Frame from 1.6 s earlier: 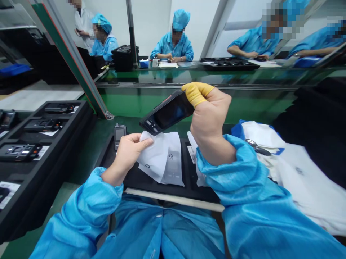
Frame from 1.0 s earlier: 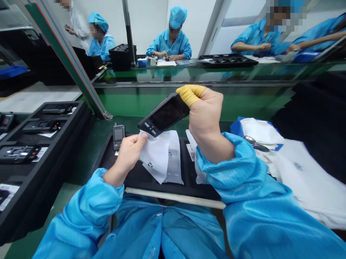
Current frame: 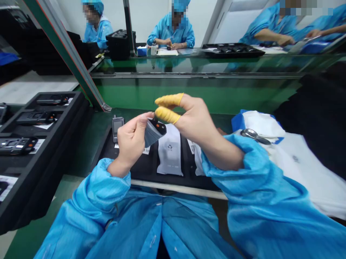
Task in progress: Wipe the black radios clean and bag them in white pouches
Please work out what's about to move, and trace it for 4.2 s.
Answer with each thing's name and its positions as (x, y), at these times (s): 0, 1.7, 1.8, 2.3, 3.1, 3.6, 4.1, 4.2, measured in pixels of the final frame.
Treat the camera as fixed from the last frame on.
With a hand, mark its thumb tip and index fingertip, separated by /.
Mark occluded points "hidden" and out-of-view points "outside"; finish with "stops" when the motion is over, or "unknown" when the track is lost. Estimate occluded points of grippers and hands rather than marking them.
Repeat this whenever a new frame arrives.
white pouch: (151, 135) (141, 148) stops
black radio: (118, 127) (118, 127) (118, 127) (118, 128) (119, 129) (106, 84) (125, 100) (125, 101)
white pouch: hidden hidden (300, 112) (116, 146) (100, 154) (107, 141) (114, 138) (116, 138)

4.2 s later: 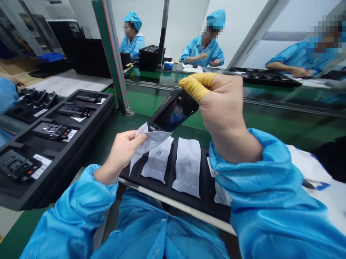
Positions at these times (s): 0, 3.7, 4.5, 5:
white pouch: (146, 144) (165, 155) hidden hidden
black foam tray: hidden hidden (191, 144) (171, 159)
black radio: hidden hidden (139, 112) (139, 144)
black radio: hidden hidden (168, 129) (160, 157)
black radio: hidden hidden (216, 149) (191, 166)
black radio: hidden hidden (300, 175) (235, 174)

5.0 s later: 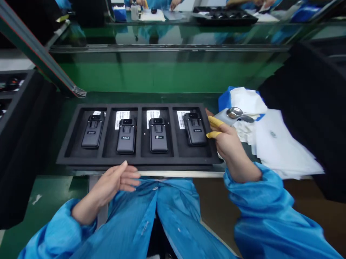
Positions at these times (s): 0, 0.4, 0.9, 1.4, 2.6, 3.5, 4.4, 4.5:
black foam tray: (139, 169) (142, 164) (135, 151) (137, 149) hidden hidden hidden hidden
black foam tray: (138, 135) (142, 136) (136, 124) stops
black radio: (93, 131) (94, 134) (92, 119) (89, 122) stops
black radio: (126, 136) (128, 140) (122, 126) stops
black radio: (158, 135) (159, 135) (153, 126) (155, 123) (153, 106) (152, 119) (160, 119) (160, 119)
black radio: (195, 129) (193, 127) (187, 119) (188, 119) (175, 113) (175, 114) (183, 116) (183, 116)
left hand: (132, 161)/(135, 171) (75, 147)/(64, 142) unknown
right hand: (206, 132)/(207, 119) (203, 133)/(204, 124) (195, 123)/(196, 115) (187, 133)/(193, 122) (176, 131)/(178, 115) (170, 118)/(177, 106) (216, 129)/(209, 120) (237, 136)/(232, 130)

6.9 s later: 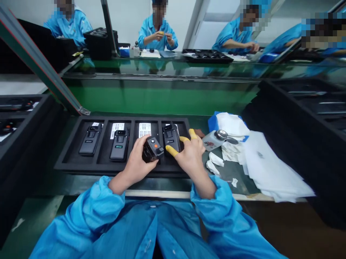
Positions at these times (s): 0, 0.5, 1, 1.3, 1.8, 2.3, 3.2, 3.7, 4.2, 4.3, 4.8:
black radio: (91, 140) (91, 140) (91, 140) (91, 140) (91, 140) (91, 140) (92, 135) (84, 133) (79, 135) (81, 136) (84, 148)
black radio: (119, 145) (119, 145) (119, 145) (119, 145) (119, 145) (119, 145) (119, 145) (107, 143) (108, 142) (111, 140) (122, 143)
black radio: (152, 148) (151, 151) (142, 137) (144, 136) (151, 132) (150, 126) stops
black radio: (171, 137) (181, 139) (189, 146) (188, 145) (187, 135) (174, 127) stops
left hand: (154, 157)/(151, 136) (156, 158)/(149, 136) (142, 141)/(148, 132) (156, 156)/(138, 123) (158, 138)/(146, 121) (149, 124)/(147, 122) (96, 143)/(85, 131) (89, 142)/(77, 128) (91, 145)/(88, 135) (92, 147)/(88, 133) (94, 155)/(81, 138)
right hand: (167, 147)/(177, 139) (179, 147)/(187, 133) (190, 144)/(183, 144) (189, 145)/(181, 145) (189, 136)/(186, 133) (179, 128)/(178, 120) (112, 154)/(124, 138) (104, 157)/(110, 141) (100, 150)/(112, 135) (104, 149)/(111, 137) (120, 153)/(123, 141)

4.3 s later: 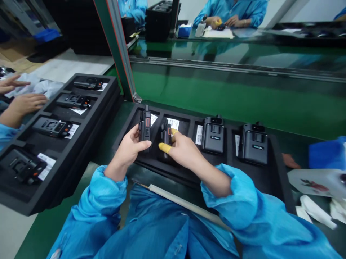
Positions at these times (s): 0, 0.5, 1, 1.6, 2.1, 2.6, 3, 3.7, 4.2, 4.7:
black radio: (145, 128) (146, 141) (140, 134) (160, 139) (146, 116) (150, 118) (154, 119) stops
black radio: (166, 137) (181, 144) (197, 145) (203, 147) (185, 124) (177, 122) (181, 125) stops
black radio: (254, 144) (254, 144) (254, 144) (254, 144) (254, 144) (254, 144) (254, 144) (256, 149) (251, 147) (263, 148)
left hand: (153, 142)/(147, 124) (149, 149)/(144, 130) (142, 125)/(140, 124) (171, 162)/(146, 114) (152, 110)/(149, 104) unknown
right hand: (159, 145)/(164, 133) (177, 156)/(180, 142) (203, 143)/(192, 131) (205, 144)/(194, 142) (185, 127)/(189, 111) (182, 133)/(181, 119) (217, 192)/(221, 175) (218, 199)/(221, 191) (224, 201)/(220, 195) (327, 243)/(314, 218)

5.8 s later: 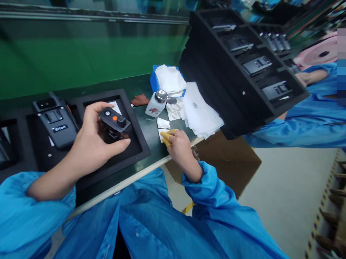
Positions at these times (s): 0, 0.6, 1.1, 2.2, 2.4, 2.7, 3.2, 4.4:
black radio: (114, 124) (123, 132) (123, 136) (126, 144) (127, 144) (128, 148) (127, 149) (127, 146)
small white wipe: (163, 135) (159, 96) (155, 95) (114, 134) (128, 123) (119, 137) (113, 140) (167, 97)
left hand: (127, 140)/(112, 109) (127, 143)/(116, 112) (125, 151)/(121, 126) (130, 156)/(126, 132) (128, 157)/(127, 131) (130, 157)/(127, 134) (131, 160)/(129, 137) (126, 159)/(128, 136)
right hand: (167, 140)/(163, 140) (166, 97)/(160, 96) (164, 102)/(151, 98) (140, 140)/(131, 148) (150, 134)/(141, 145) (145, 145)/(132, 152) (139, 144)/(117, 152) (176, 100)/(168, 103)

